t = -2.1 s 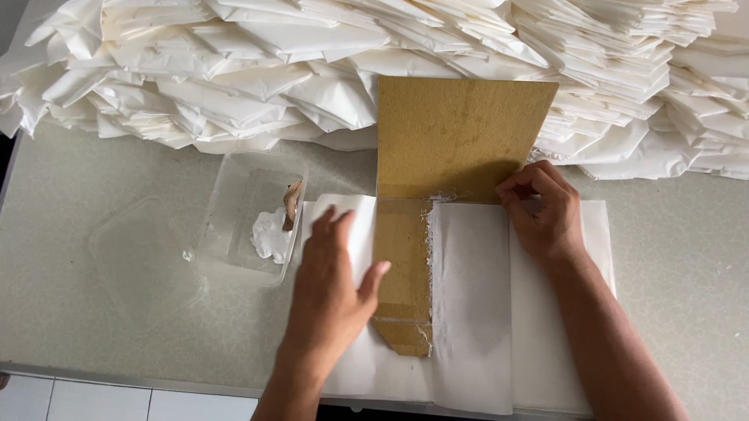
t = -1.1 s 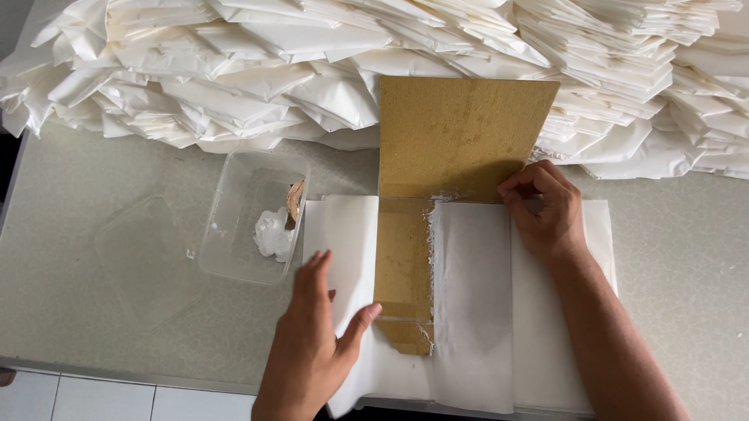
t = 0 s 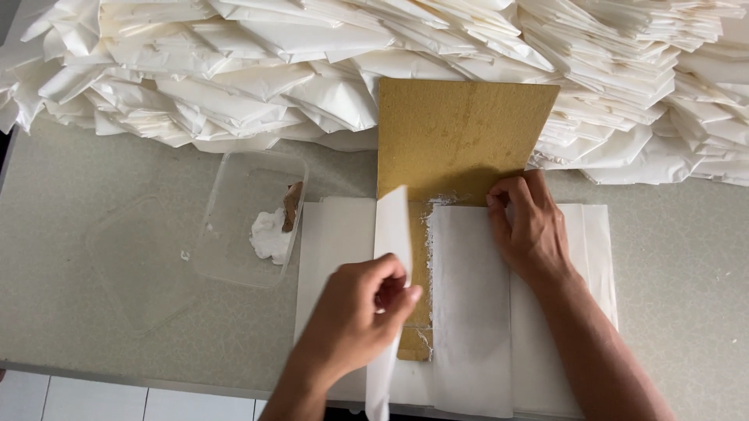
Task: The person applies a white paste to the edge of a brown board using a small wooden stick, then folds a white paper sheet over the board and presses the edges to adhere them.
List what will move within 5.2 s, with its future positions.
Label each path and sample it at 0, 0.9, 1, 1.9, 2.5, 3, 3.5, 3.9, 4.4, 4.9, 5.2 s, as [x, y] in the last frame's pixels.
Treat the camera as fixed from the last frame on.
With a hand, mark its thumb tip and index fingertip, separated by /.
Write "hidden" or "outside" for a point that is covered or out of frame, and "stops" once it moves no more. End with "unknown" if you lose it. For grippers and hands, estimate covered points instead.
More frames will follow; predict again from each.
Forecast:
left hand: [417, 294]/[401, 307] [440, 293]/[422, 303] [442, 292]/[427, 303] [428, 296]/[412, 309] [442, 294]/[433, 302] [421, 286]/[434, 258] [432, 260]/[442, 226] [447, 335]/[453, 300] [439, 261]/[450, 229] [444, 290]/[453, 253] [444, 285]/[453, 242]
right hand: [496, 200]/[498, 193] [466, 209]/[498, 195] [467, 209]/[497, 195] [469, 208]/[496, 195] [472, 209]/[498, 195] [469, 209]/[496, 195] [469, 210]/[498, 196] [476, 209]/[499, 193] stops

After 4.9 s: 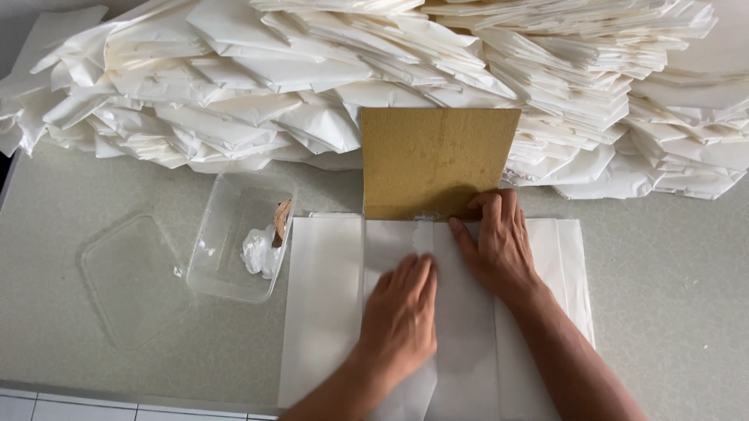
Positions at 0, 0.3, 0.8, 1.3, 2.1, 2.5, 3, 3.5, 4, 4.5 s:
left hand: [425, 299]/[432, 263] [424, 295]/[432, 254] [427, 409]/[430, 374] [405, 396]/[421, 384] [432, 375]/[431, 366] [442, 375]/[436, 317] [435, 311]/[433, 277] [428, 282]/[425, 248] [378, 281]/[362, 245] [376, 270]/[364, 237]

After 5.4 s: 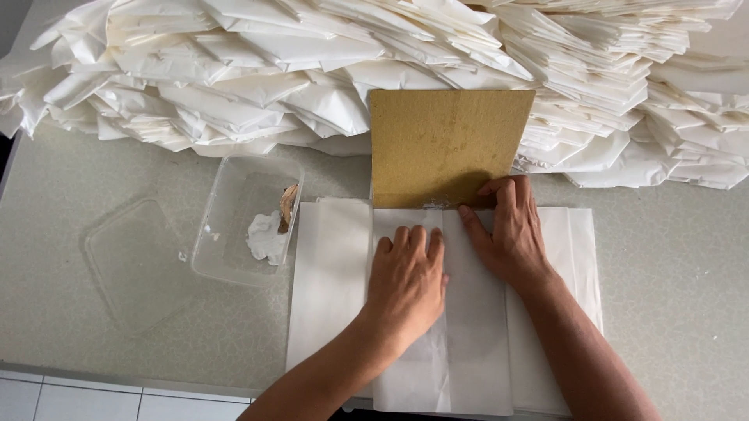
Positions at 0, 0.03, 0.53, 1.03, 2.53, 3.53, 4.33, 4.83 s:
brown folding cardboard template: [446, 150] [445, 150] [447, 147] [450, 145] [445, 149] [442, 149] [453, 171] [449, 200]
white paper sheet: [440, 308] [440, 308] [443, 305] [442, 306] [437, 308] [435, 308] [437, 312] [433, 332]
right hand: [462, 210]/[485, 194] [462, 209]/[485, 194] [464, 209]/[488, 191] [464, 206]/[488, 191] [460, 210]/[484, 195] [465, 211]/[483, 196] [507, 188]/[504, 183] [524, 204]/[525, 209]

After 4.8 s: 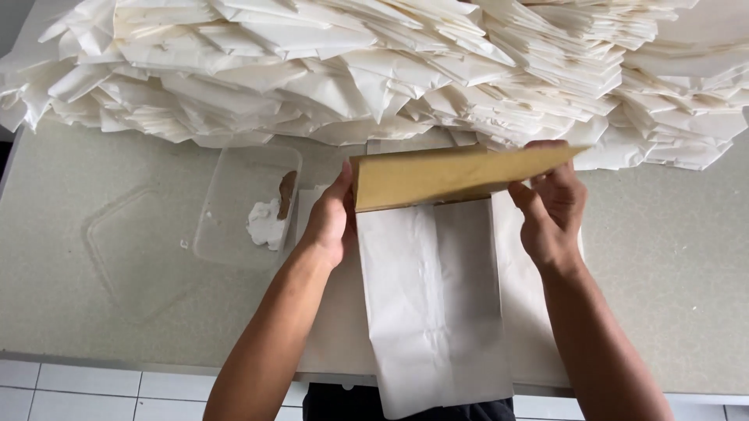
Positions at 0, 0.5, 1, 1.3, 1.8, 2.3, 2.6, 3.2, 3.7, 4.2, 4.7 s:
brown folding cardboard template: [445, 179] [430, 248] [436, 263] [438, 268] [439, 293] [431, 297] [420, 286] [425, 285] [426, 284] [419, 281] [419, 284]
white paper sheet: [433, 304] [440, 366] [569, 241] [526, 166] [438, 182] [431, 172] [417, 166] [423, 171] [424, 178] [421, 180] [419, 181]
left hand: [342, 162]/[373, 185] [355, 176]/[361, 179] [340, 165]/[380, 168] [367, 209]/[394, 202] [386, 211]/[364, 223] [379, 215]/[367, 217] [372, 198]/[370, 204] [393, 206]/[362, 168] [393, 205]/[366, 173] [394, 211]/[377, 184] [399, 213]/[376, 179]
right hand: [514, 179]/[516, 184] [478, 188]/[494, 146] [390, 164]/[405, 160] [327, 302]/[337, 268] [361, 384]/[355, 342] [412, 239]/[423, 231] [470, 179]/[478, 184] [468, 184]/[475, 178] [473, 197]/[477, 194] [464, 199]/[462, 195] [460, 203]/[460, 193]

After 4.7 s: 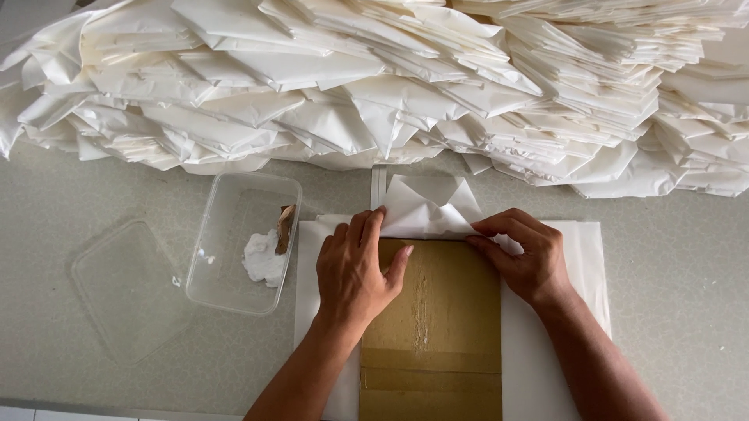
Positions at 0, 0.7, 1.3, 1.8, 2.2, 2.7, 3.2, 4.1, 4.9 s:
white paper sheet: [429, 214] [452, 218] [449, 219] [450, 218] [447, 214] [442, 216] [436, 217] [426, 210] [428, 204]
left hand: [408, 249]/[382, 212] [451, 202]/[435, 181] [444, 212]/[441, 195] [442, 225]/[448, 195] [434, 216]/[437, 185] [434, 215]/[439, 185] [437, 193]/[445, 171] [424, 246]/[399, 202] [427, 248]/[391, 182]
right hand: [474, 237]/[474, 227] [471, 237]/[484, 223] [466, 239]/[481, 222] [463, 239]/[480, 220] [464, 241]/[481, 220] [465, 240]/[484, 219] [465, 238]/[483, 216] [466, 235]/[483, 210] [457, 224]/[472, 201]

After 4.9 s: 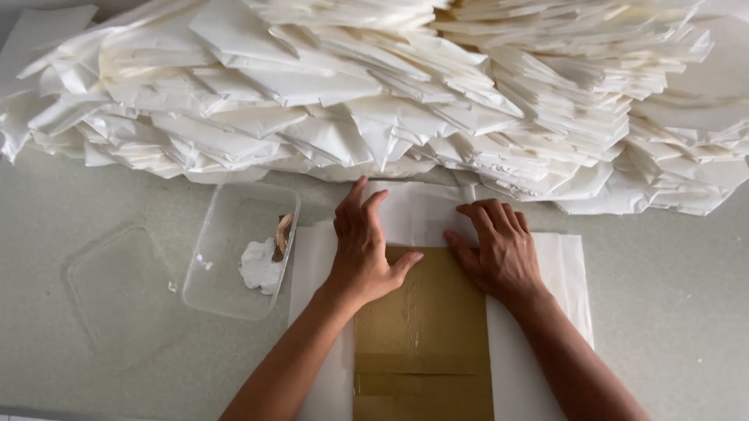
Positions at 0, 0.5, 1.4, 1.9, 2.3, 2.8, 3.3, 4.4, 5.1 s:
left hand: [419, 259]/[386, 194] [419, 258]/[389, 202] [425, 257]/[385, 203] [412, 248]/[384, 224] [401, 243]/[391, 232] [412, 243]/[406, 231] [425, 250]/[426, 238] [382, 235]/[380, 236] [392, 239]/[398, 246]
right hand: [447, 236]/[462, 214] [458, 235]/[462, 225] [463, 243]/[471, 234] [469, 238]/[479, 245] [461, 242]/[473, 231] [461, 243]/[469, 230] [462, 245]/[466, 226] [468, 236]/[461, 230] [460, 247]/[460, 233]

